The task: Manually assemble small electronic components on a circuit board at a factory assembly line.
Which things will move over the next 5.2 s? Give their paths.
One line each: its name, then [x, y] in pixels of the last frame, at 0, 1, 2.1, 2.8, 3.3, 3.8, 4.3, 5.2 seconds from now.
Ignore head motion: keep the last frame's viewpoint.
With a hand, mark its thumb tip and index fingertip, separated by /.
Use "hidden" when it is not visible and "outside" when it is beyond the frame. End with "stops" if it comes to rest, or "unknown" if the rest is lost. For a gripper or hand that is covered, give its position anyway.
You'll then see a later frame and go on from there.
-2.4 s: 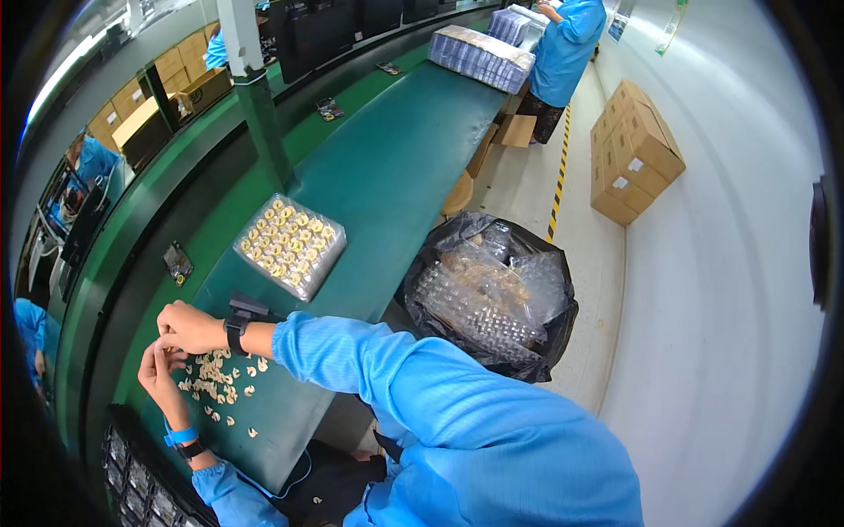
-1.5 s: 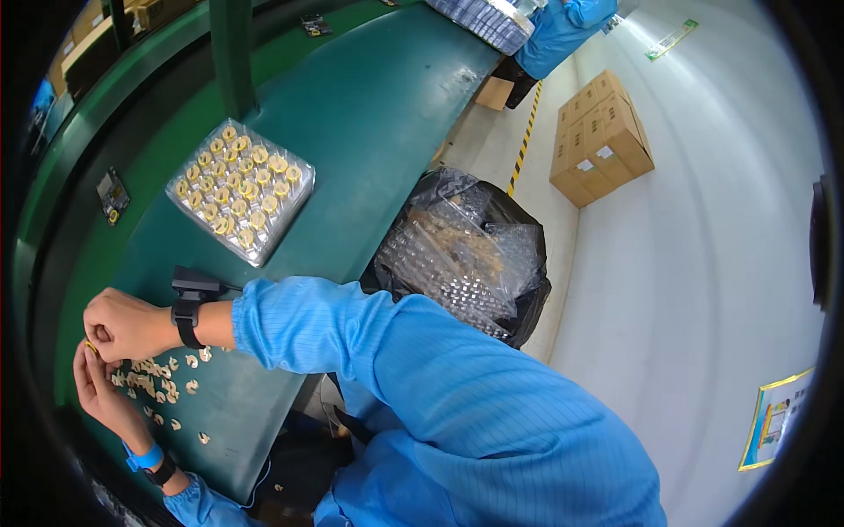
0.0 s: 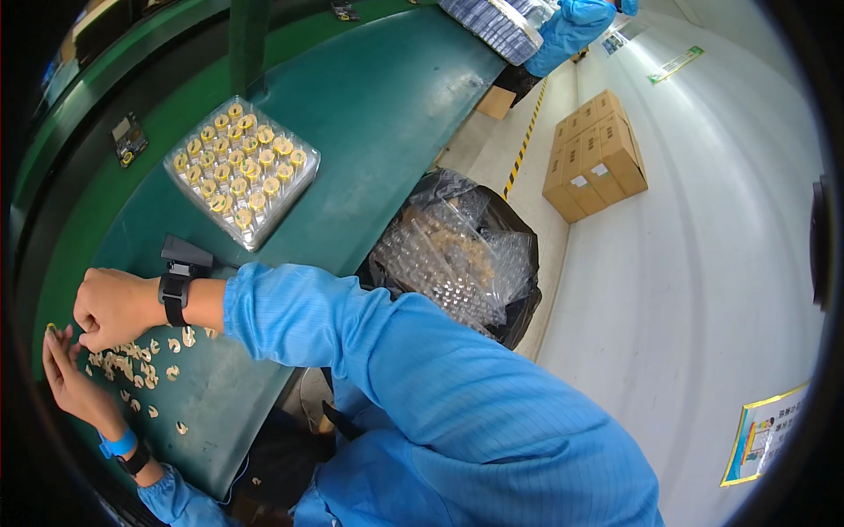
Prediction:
small circuit board with metal shields: [128, 138] [128, 138] hidden [157, 98] [170, 87] [189, 72] stops
yellow-rimmed coin cell battery: [51, 328] [68, 319] hidden hidden hidden hidden hidden [58, 329]
left hand: [53, 340]/[51, 323] [66, 322]/[81, 319] [91, 311]/[85, 291] [96, 297]/[99, 283] [100, 298]/[104, 290] [107, 314]/[103, 306] [72, 303]/[76, 295] [75, 315]/[84, 297]
right hand: [96, 338]/[106, 329] [83, 306]/[73, 302] [123, 115]/[140, 78] [158, 101]/[175, 68] [48, 210]/[34, 172] unknown

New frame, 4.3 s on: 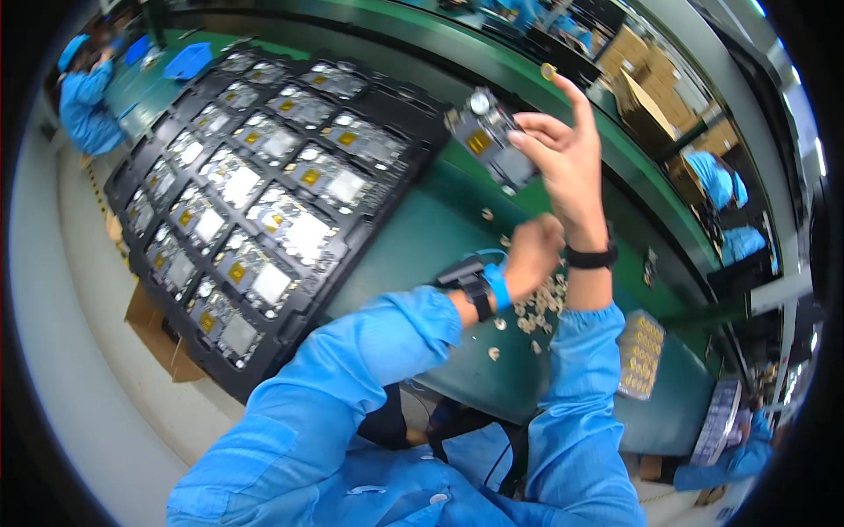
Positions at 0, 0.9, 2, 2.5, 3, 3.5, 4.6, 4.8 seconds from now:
small circuit board with metal shields: [492, 140] [604, 252] [591, 257] [595, 247] [594, 219] [641, 250] stops
yellow-rimmed coin cell battery: [549, 71] [604, 259] [587, 258] [586, 246] [582, 228] [638, 259] stops
left hand: [558, 230]/[559, 232] [563, 242]/[568, 250] [573, 245]/[578, 244] [569, 231]/[575, 229] [555, 236]/[535, 213] [555, 243]/[559, 236] [568, 245]/[568, 250] [568, 248]/[567, 253]
right hand: [515, 138]/[549, 81] [588, 255]/[582, 255] [582, 253]/[581, 257] [577, 261]/[579, 247] [588, 210]/[586, 217] [635, 355]/[642, 352] [576, 253]/[569, 250] [576, 256]/[569, 254]

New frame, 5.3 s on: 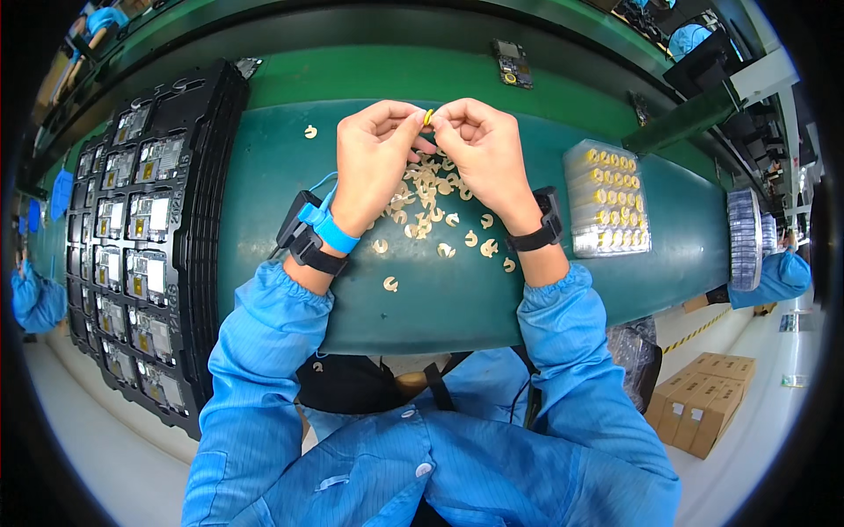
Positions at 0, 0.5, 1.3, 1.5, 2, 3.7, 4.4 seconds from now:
small circuit board with metal shields: [247, 67] [247, 67] [247, 67] [247, 67] [254, 81] [445, 134] [436, 127]
yellow-rimmed coin cell battery: [427, 117] [413, 103] [432, 119] [456, 80] [307, 26] [439, 115] [436, 111]
left hand: [422, 113]/[428, 117] [402, 98]/[413, 101] [425, 116]/[432, 120] [415, 107]/[395, 79] [347, 83]/[334, 69] [421, 113]/[436, 116] [418, 109]/[436, 111]
right hand: [436, 124]/[434, 124] [445, 135]/[446, 136] [442, 120]/[441, 116] [458, 79]/[453, 85] [289, 79]/[302, 27] [452, 117]/[450, 123] [447, 114]/[452, 117]

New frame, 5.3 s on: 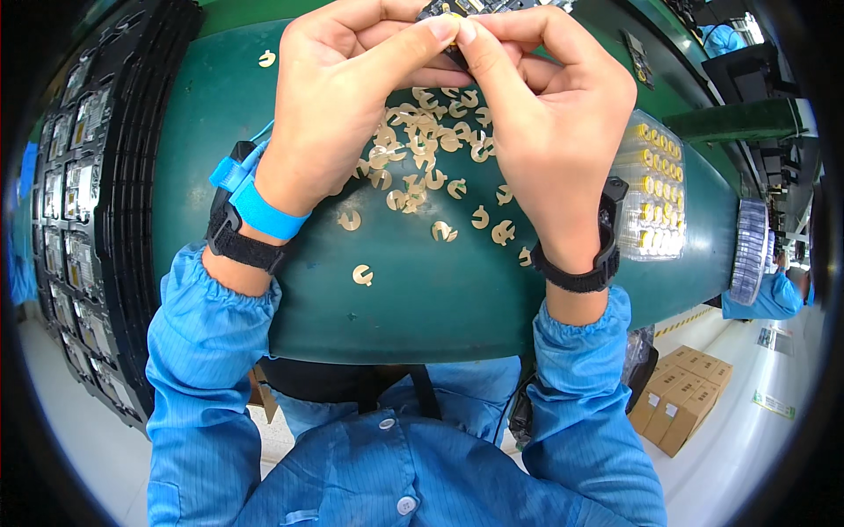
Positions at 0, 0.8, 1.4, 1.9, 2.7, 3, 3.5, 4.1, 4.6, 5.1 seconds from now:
small circuit board with metal shields: [477, 9] [487, 9] outside outside outside outside outside [469, 5] outside outside
yellow-rimmed coin cell battery: [452, 29] [442, 25] [466, 8] outside outside [438, 1] outside [424, 12] outside outside
left hand: [434, 24]/[455, 16] [420, 12]/[444, 13] [421, 20]/[422, 7] [402, 44]/[409, 33] [415, 52]/[422, 49] [436, 24]/[447, 17] [433, 14]/outside [401, 14]/outside [420, 33]/[409, 17] [406, 37]/[414, 35]
right hand: [478, 28]/[484, 36] [474, 28]/[477, 18] [513, 12]/[511, 35] [626, 66]/[629, 57] outside [472, 7]/outside outside [474, 11]/outside outside [660, 215]/[670, 208]

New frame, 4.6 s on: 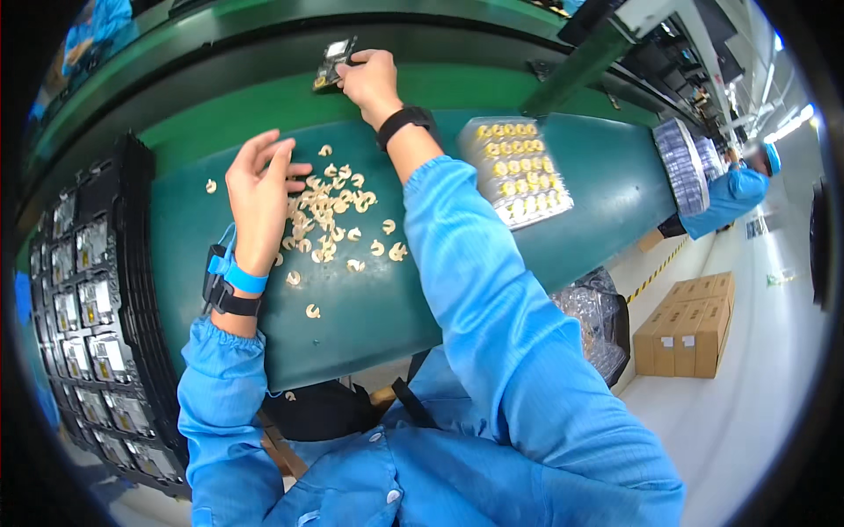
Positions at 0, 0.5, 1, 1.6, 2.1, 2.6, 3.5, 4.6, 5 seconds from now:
small circuit board with metal shields: [335, 63] [397, 65] stops
small circuit board with metal shields: hidden hidden hidden [135, 140] [135, 140] [135, 140] [135, 140] [135, 140] [173, 132]
yellow-rimmed coin cell battery: hidden hidden hidden [324, 157] [297, 150] [298, 152] [300, 156] [332, 97] [185, 72]
left hand: [286, 145]/[279, 133] [280, 150]/[286, 144] [308, 159]/[317, 157] [321, 166]/[326, 156] [292, 150]/[297, 147] [306, 159]/[320, 154] [292, 152]/[307, 157] [302, 149]/[282, 119] [212, 142]/[186, 126]
right hand: [338, 68]/[353, 60] [525, 183]/[532, 173] [523, 184]/[522, 171] [337, 151]/[330, 159] [309, 154]/[305, 154] [312, 165]/[313, 164] [317, 159]/[311, 145] [336, 102]/[336, 99] [182, 133]/[188, 68]

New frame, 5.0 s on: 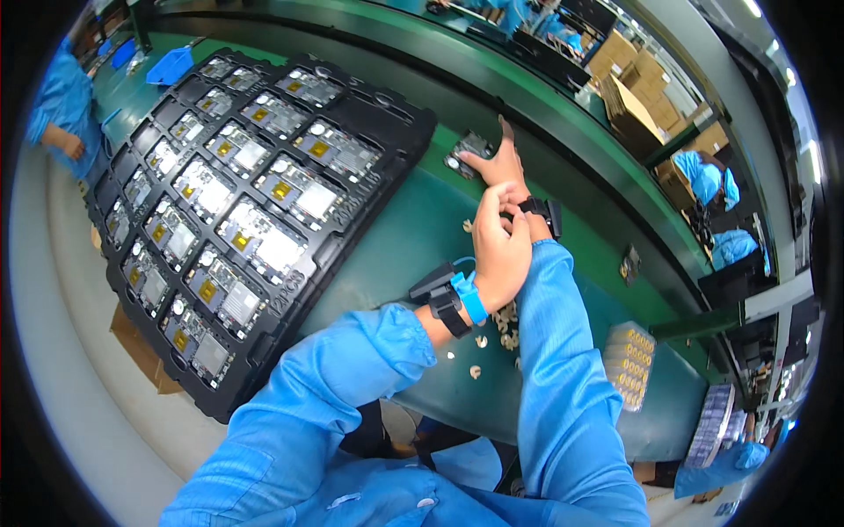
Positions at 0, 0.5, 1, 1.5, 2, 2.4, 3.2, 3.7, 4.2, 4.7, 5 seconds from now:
small circuit board with metal shields: [470, 154] [550, 168] [604, 271] [603, 273] [600, 280] stops
yellow-rimmed coin cell battery: [501, 119] [599, 142] [642, 237] [561, 278] stops
left hand: [521, 213]/[517, 184] [519, 220]/[506, 193] [560, 267]/[568, 261] [560, 268]/[564, 262] [564, 271]/[567, 265] [564, 271]/[568, 263] [562, 268]/[565, 262] [564, 271]/[569, 263] [566, 274]/[568, 261] [561, 265]/[563, 253] [562, 266]/[564, 253]
right hand: [463, 156]/[503, 117] [554, 161]/[595, 141] [606, 254]/[644, 240] [571, 280]/[567, 280] [573, 280]/[568, 281] [572, 280]/[568, 281] [569, 279]/[568, 281] [571, 278]/[571, 281] [569, 279]/[572, 283] [571, 286]/[573, 280] [570, 287]/[572, 281]

